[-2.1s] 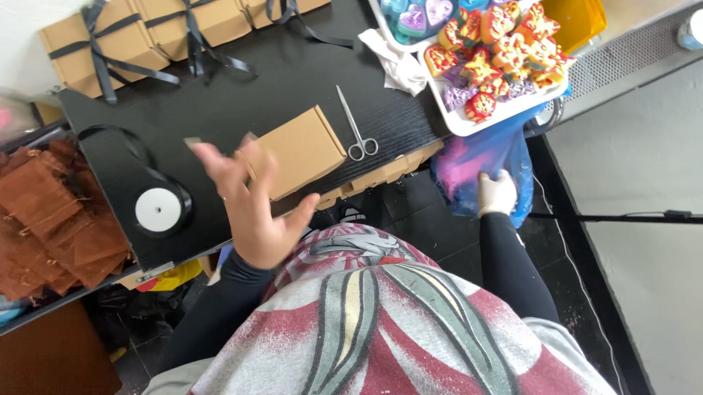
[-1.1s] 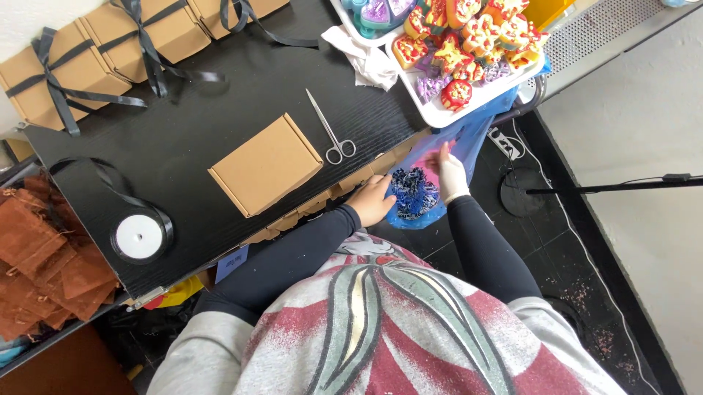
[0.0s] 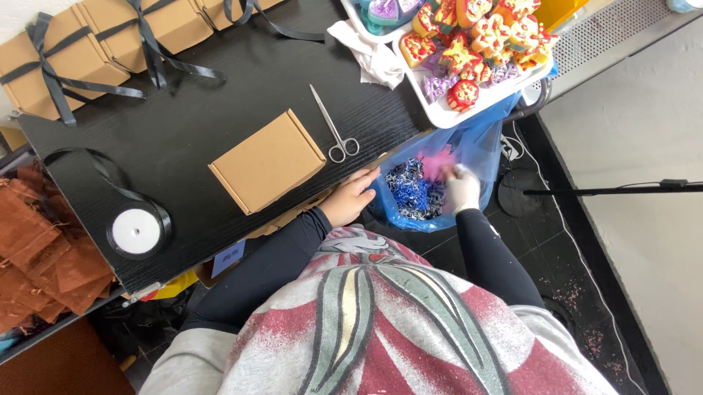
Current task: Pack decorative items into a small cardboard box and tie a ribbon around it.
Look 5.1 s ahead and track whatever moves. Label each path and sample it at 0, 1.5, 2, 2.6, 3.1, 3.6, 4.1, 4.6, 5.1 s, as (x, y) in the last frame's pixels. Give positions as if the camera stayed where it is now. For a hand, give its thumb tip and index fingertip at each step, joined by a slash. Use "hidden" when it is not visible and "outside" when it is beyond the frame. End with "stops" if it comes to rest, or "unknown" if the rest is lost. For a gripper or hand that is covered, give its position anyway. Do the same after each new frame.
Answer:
sheer pink ribbon: hidden hidden (446, 161) (462, 176) (385, 193) (342, 212) (308, 232) (229, 239) (294, 242)
blue plastic bag of ribbons: (439, 173) (429, 168) (428, 163) (426, 171) (413, 165) (243, 262) stops
left hand: (372, 192)/(378, 171) (369, 188)/(377, 167) (371, 190)/(378, 170) (370, 186)/(376, 169) (370, 185)/(379, 172) (335, 183)/(367, 203) (244, 266)/(250, 252) (29, 308)/(2, 295) (284, 246)/(283, 189)
right hand: (446, 167)/(449, 167) (417, 199)/(413, 195) (448, 161)/(455, 166) (473, 174)/(478, 175) (384, 202)/(388, 199) (349, 225)/(345, 214) (367, 199)/(355, 168) (435, 155)/(433, 131) (302, 254)/(279, 229)

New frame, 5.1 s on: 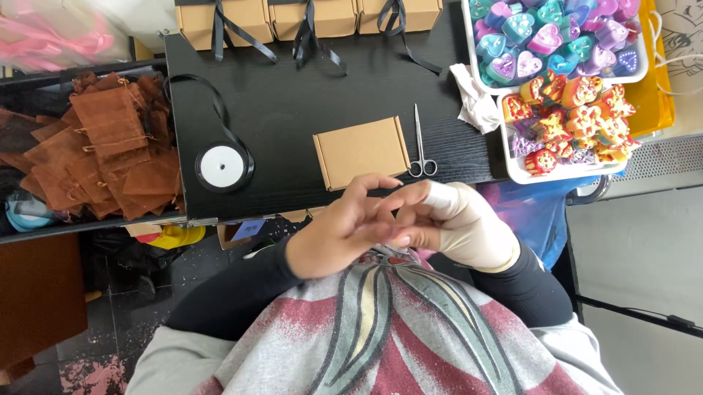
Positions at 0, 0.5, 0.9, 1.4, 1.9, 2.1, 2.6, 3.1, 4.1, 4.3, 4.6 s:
small brown cardboard box: (361, 153) (361, 153) (361, 153) (352, 132) (332, 175) (347, 203) (343, 192) (346, 171) (349, 176) (346, 172) (362, 188)
sheer pink ribbon: (393, 230) (388, 206) (358, 216) (357, 209) (371, 227) (407, 231) (382, 167) (386, 158) (383, 172) (376, 170) (406, 173)
left hand: (388, 230)/(394, 182) (314, 217)/(318, 177) (291, 246)/(305, 251) (308, 208)/(330, 198) (315, 185)/(327, 185) (318, 200)/(341, 202) (325, 189)/(332, 161) (337, 164)/(306, 141) (333, 183)/(325, 107) (389, 168)/(396, 99) (381, 165)/(379, 105)
right hand: (397, 244)/(387, 215) (464, 191)/(464, 165) (436, 173)/(430, 136) (363, 174)/(366, 100) (370, 236)/(377, 127) (404, 169)/(368, 134) (381, 151)/(368, 124) (360, 179)/(370, 116) (363, 185)/(377, 135) (363, 195)/(366, 163) (412, 140)/(393, 151)

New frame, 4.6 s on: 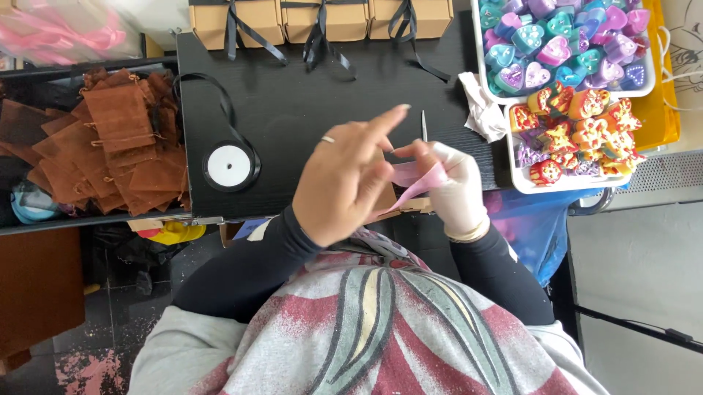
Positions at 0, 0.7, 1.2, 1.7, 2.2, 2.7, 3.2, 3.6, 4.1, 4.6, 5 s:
small brown cardboard box: (373, 192) (353, 193) (353, 193) (360, 185) (355, 178) (373, 194) (370, 198) (370, 192) (375, 181) (382, 184) (384, 187)
sheer pink ribbon: (415, 179) (430, 180) (437, 182) (393, 202) (403, 170) (382, 194) (365, 203) (373, 194) (376, 181) stops
left hand: (393, 170)/(394, 112) (369, 244)/(397, 176) (369, 240)/(392, 177) (398, 226)/(398, 159) (384, 184)/(396, 161) (378, 176)/(369, 127) (361, 182)/(363, 134) (364, 176)/(365, 135) (348, 185)/(358, 143) (354, 173)/(354, 146) (355, 170)/(359, 145)
right hand: (421, 147)/(401, 157) (485, 150)/(460, 163) (517, 153)/(508, 157) (406, 218)/(394, 172) (340, 277)/(317, 250) (381, 167)/(381, 133) (380, 158)/(386, 149) (389, 194)/(403, 197) (413, 179)/(409, 197) (413, 197)/(417, 207) (411, 207)/(417, 226)

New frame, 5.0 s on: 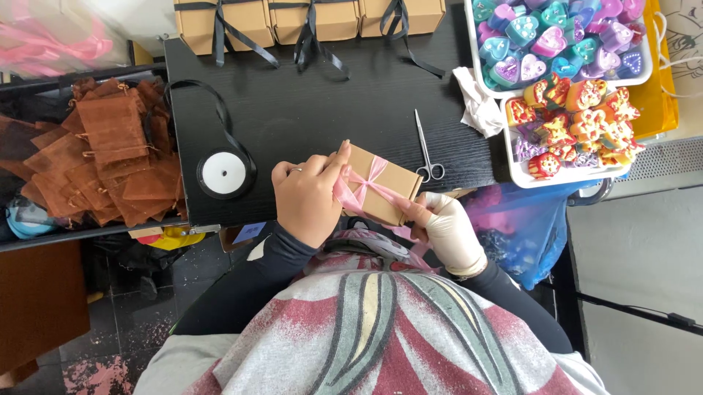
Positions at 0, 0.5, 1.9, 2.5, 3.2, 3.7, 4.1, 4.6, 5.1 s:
small brown cardboard box: (376, 185) (379, 195) (408, 201) (367, 187) (359, 191) (352, 188) (351, 167) (347, 155) (346, 149)
sheer pink ribbon: (368, 184) (373, 196) (414, 195) (369, 181) (362, 181) (351, 186) (356, 161) (367, 167) (370, 166)
left hand: (346, 169)/(348, 144) (332, 181)/(339, 152) (320, 189)/(349, 219) (323, 170)/(355, 180) (319, 156)/(359, 161) (320, 159)/(333, 174) (347, 160)/(328, 142) (388, 208)/(379, 200) (383, 210)/(386, 207)
right hand: (404, 204)/(411, 223) (413, 205)/(416, 227) (463, 186)/(449, 200) (435, 175)/(425, 183) (437, 184)/(412, 199) (397, 205)/(400, 213) (392, 181)/(392, 203) (400, 179)/(394, 195) (400, 183)/(392, 193)

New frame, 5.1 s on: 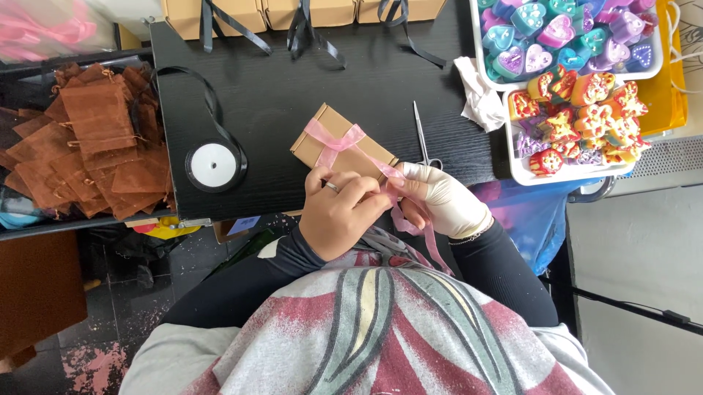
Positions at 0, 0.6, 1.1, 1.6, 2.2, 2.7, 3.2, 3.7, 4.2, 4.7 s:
sheer pink ribbon: (368, 159) (369, 157) (376, 164) (380, 166) (376, 169) (374, 161) (385, 167) (380, 177) (389, 177) (388, 165)
left hand: (381, 205)/(384, 202) (389, 199)/(383, 190) (383, 201)/(371, 197) (386, 195)/(371, 191) (377, 196)/(370, 178) (382, 208)/(386, 187) (318, 229)/(320, 229) (310, 194)/(311, 186) (377, 188)/(365, 161) (376, 236)/(374, 225)
right hand: (399, 178)/(390, 187) (399, 173)/(392, 183) (399, 178)/(394, 181) (391, 194)/(400, 181) (388, 204)/(391, 193) (389, 194)/(382, 190) (409, 183)/(405, 184) (396, 209)/(392, 207) (391, 219)/(396, 213) (399, 209)/(406, 202)

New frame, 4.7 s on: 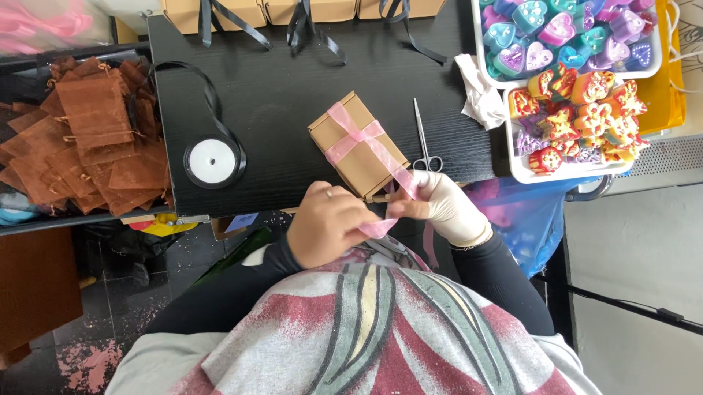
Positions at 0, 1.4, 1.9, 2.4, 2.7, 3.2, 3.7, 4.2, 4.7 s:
small brown cardboard box: (358, 145) (349, 147) (375, 172) (383, 177) (381, 172) (384, 183) (384, 186) (388, 185) (383, 180)
sheer pink ribbon: (387, 165) (355, 148) (376, 163) (382, 171) (380, 169) (376, 171) (373, 176) (374, 172) (375, 159)
left hand: (374, 236)/(372, 225) (340, 98)/(348, 88) (330, 162)/(333, 131) (328, 166)/(336, 121) (340, 147)/(368, 122) (298, 70)/(322, 38) (327, 148)/(332, 129) (383, 189)/(373, 171) (394, 187)/(379, 182)
right hand: (397, 208)/(404, 202) (398, 186)/(394, 203) (449, 151)/(431, 150) (425, 170)/(431, 187) (395, 173)/(417, 179) (402, 186)/(439, 195) (400, 190)/(437, 196) (412, 195)/(440, 200) (422, 189)/(422, 198)

